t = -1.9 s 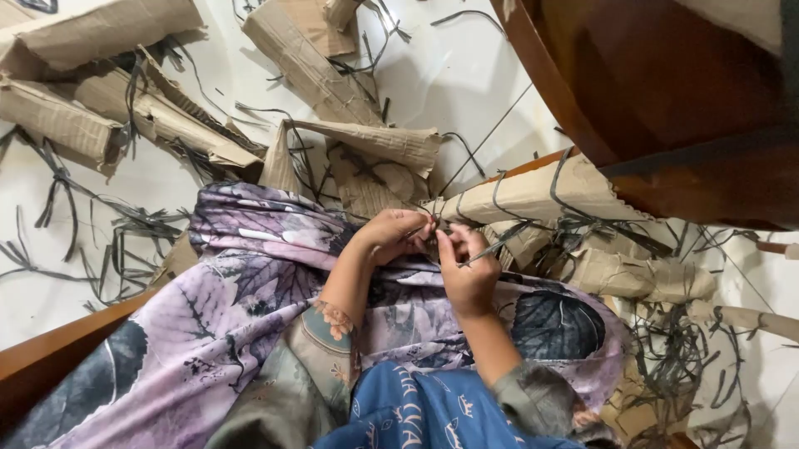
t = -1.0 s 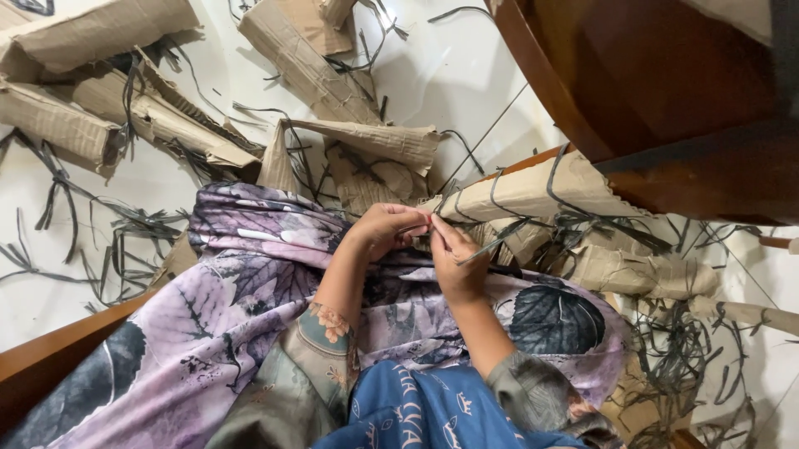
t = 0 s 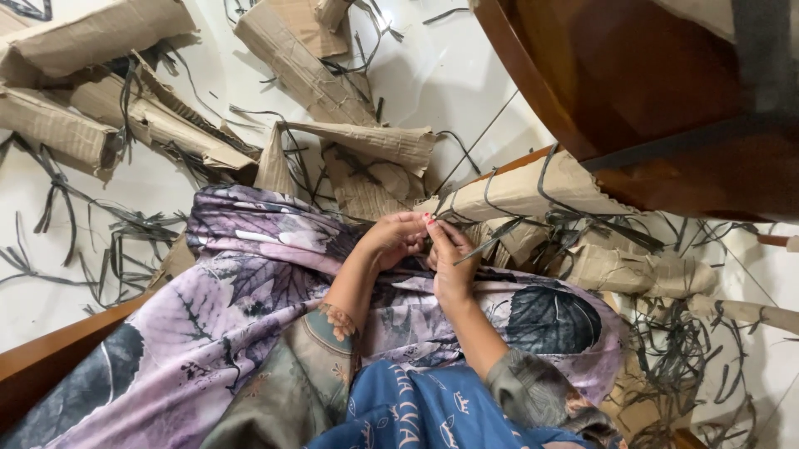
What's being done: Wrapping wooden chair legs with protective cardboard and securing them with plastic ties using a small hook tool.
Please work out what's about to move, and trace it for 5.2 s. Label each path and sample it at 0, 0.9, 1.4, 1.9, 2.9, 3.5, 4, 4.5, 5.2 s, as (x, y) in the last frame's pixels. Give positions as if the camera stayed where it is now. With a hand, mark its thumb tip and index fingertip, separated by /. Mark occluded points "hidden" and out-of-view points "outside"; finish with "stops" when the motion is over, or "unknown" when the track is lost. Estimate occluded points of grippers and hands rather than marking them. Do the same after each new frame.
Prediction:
wooden chair with cardboard-covered seat: (643, 106) (643, 106) (643, 106) outside outside outside outside outside outside
bent cardboard strip: (345, 140) (345, 140) (345, 140) (345, 140) (196, 121) (294, 67) stops
torn cardboard scrap: (368, 182) (368, 182) (368, 182) (368, 182) (368, 182) (370, 183) (395, 185) hidden hidden
black plastic tie: (449, 237) (450, 237) (448, 208) (448, 208) (448, 208) (448, 208) (448, 208) hidden hidden
left hand: (429, 221)/(429, 217) (419, 192)/(424, 195) (395, 188)/(402, 154) (430, 214)/(446, 160) (299, 175)/(286, 157) (369, 161)/(361, 150) (390, 132)/(386, 94) (485, 188)/(472, 137) (426, 135)/(427, 118)
right hand: (431, 220)/(431, 221) (442, 230)/(444, 227) (542, 207)/(544, 204) (553, 194)/(568, 160) (457, 206)/(467, 217) (461, 190)/(473, 203) (610, 192)/(600, 197) (780, 185)/outside (672, 203)/(750, 163)

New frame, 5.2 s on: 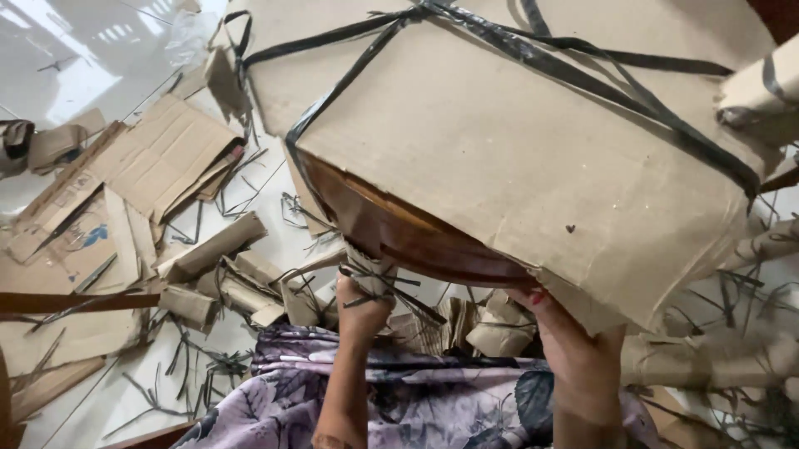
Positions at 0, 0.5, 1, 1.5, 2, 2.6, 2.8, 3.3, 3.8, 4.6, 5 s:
wooden chair with cardboard-covered seat: (512, 131) (480, 138) (448, 135) (422, 142) (417, 126) (379, 99) (374, 101) (399, 92) (412, 102) (465, 169) (465, 169)
left hand: (387, 286)/(385, 274) (331, 260)/(322, 231) (295, 213)/(288, 188) (291, 218)/(283, 192) (275, 223)/(258, 200) (445, 279)/(418, 228) (456, 263)/(441, 242) (454, 259)/(445, 261) (453, 300)/(459, 285) (382, 317)/(381, 284) (364, 390)/(367, 385)
right hand: (541, 306)/(577, 262) (451, 323)/(465, 271) (390, 314)/(400, 239) (369, 291)/(372, 235) (372, 302)/(363, 240) (493, 250)/(483, 230) (539, 206)/(513, 180) (590, 121)/(543, 123) (592, 217)/(585, 184) (559, 287)/(531, 286) (430, 332)/(451, 318)

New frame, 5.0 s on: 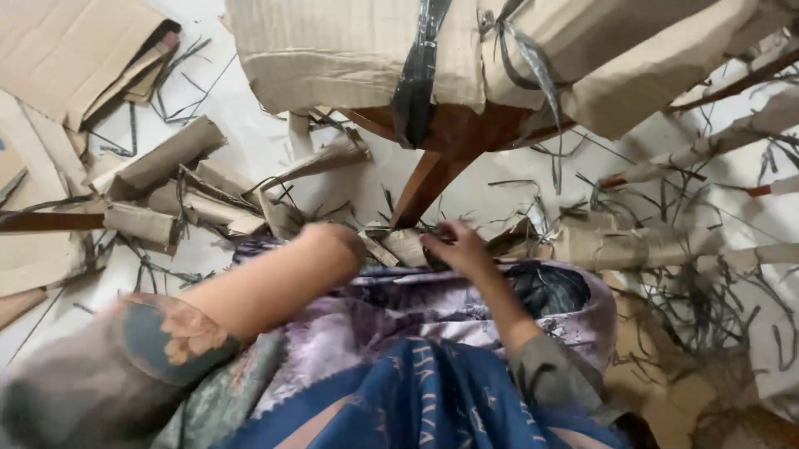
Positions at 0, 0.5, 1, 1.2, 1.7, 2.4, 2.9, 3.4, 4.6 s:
small creased cardboard piece: (402, 247) (455, 245) (544, 290) (544, 351) (515, 426) (408, 334) (424, 208) (435, 171) (385, 170)
left hand: (359, 300)/(360, 297) (375, 335)/(372, 330) (382, 341)/(379, 336) (361, 378)/(359, 377) outside (367, 326)/(384, 241) (431, 218)/(417, 197) (452, 202)/(430, 173) (374, 223)/(387, 223)
right hand: (421, 242)/(438, 230) (489, 264)/(495, 254) (603, 272)/(598, 233) (608, 308)/(586, 239) (543, 303)/(532, 278) (471, 274)/(451, 270) (488, 216)/(492, 206) (470, 187)/(519, 187) (456, 195)/(486, 217)

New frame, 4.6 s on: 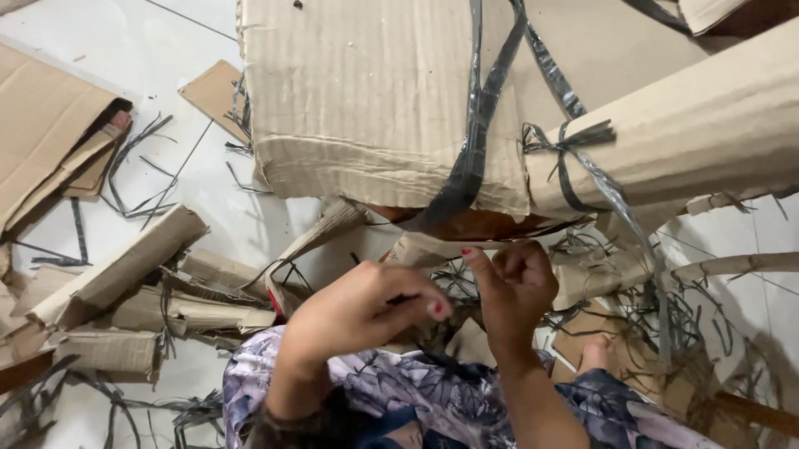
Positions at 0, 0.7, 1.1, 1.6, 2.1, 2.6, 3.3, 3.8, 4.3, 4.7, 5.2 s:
small creased cardboard piece: (431, 252) (446, 250) (453, 259) (446, 251) (431, 252) (431, 252) (439, 244) (436, 242) (437, 238) (428, 235) (436, 239)
black plastic tie: hidden hidden hidden hidden hidden (353, 254) (418, 300) (429, 301) (487, 299) (494, 281) (462, 265)
left hand: (424, 310)/(436, 307) (436, 270)/(445, 275) (436, 275)/(428, 263) (444, 261)/(420, 263) (411, 232)/(396, 239) (420, 239)/(404, 232) (424, 251)/(425, 253) (431, 253)/(440, 263) (441, 249)/(450, 249) (446, 250)/(449, 254) (445, 267)/(455, 256)
right hand: (472, 252)/(508, 273) (475, 272)/(469, 265) (504, 271)/(509, 250) (474, 259)/(478, 259) (419, 268)/(434, 232) (430, 262)/(446, 238) (445, 253)/(483, 226) (458, 244)/(480, 251) (467, 254)/(472, 249) (473, 274)/(471, 265) (472, 278)/(474, 256)

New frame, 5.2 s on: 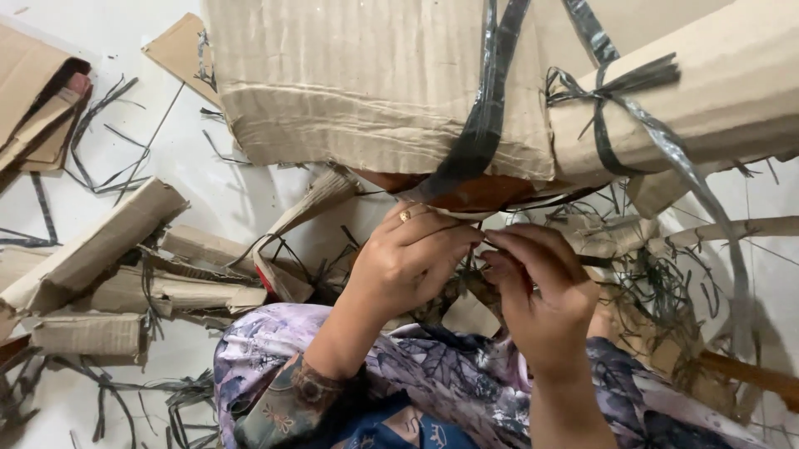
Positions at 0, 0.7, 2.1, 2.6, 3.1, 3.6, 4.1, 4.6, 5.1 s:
small creased cardboard piece: (456, 217) (473, 219) (435, 221) stops
black plastic tie: (481, 243) (484, 253) (416, 219) (429, 224) (453, 239) (439, 227) (436, 221) (434, 219) (448, 228)
left hand: (462, 246)/(474, 235) (490, 253)/(490, 263) (419, 210)/(421, 219) (426, 208)/(423, 221) (447, 225)/(452, 228) (444, 237)/(447, 223) (443, 225)/(444, 222) (431, 245)/(382, 269) (439, 236)/(404, 233)
right hand: (490, 256)/(494, 233) (485, 252)/(477, 251) (457, 279)/(441, 278) (489, 232)/(480, 233) (460, 292)/(452, 289) (451, 243)/(450, 235) (461, 236)/(452, 231) (462, 229)/(443, 222) (464, 231)/(453, 234)

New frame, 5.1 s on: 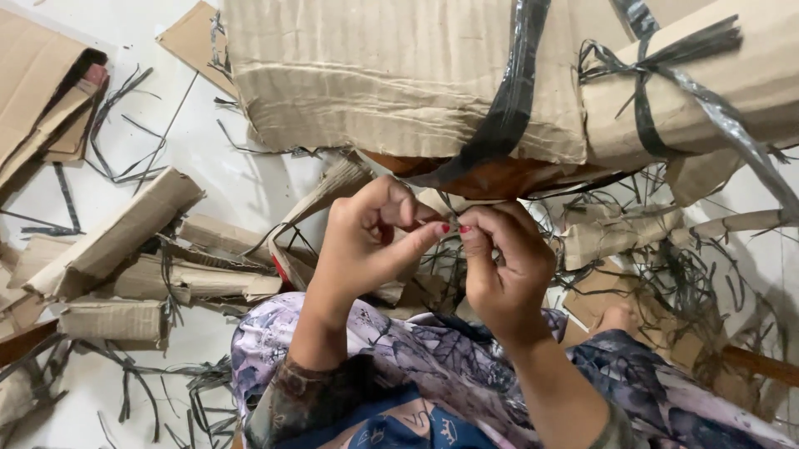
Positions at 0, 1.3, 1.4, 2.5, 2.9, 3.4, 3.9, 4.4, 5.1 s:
black plastic tie: hidden hidden hidden hidden (381, 294) (405, 291) (457, 282) (428, 264) (458, 216)
left hand: (443, 227)/(408, 224) (416, 209)/(383, 224) (415, 204)/(381, 223) (363, 242)/(359, 229) (355, 239)/(356, 231) (387, 286)/(396, 278) (413, 295)/(420, 302) (395, 235)/(393, 253) (389, 197)/(391, 192)
right hand: (468, 221)/(457, 224) (473, 227)/(468, 229) (479, 227)/(475, 226) (410, 294)/(415, 295) (391, 290)/(401, 296) (413, 297)/(414, 299) (533, 248)/(526, 266) (466, 289)/(467, 295) (535, 216)/(530, 212)

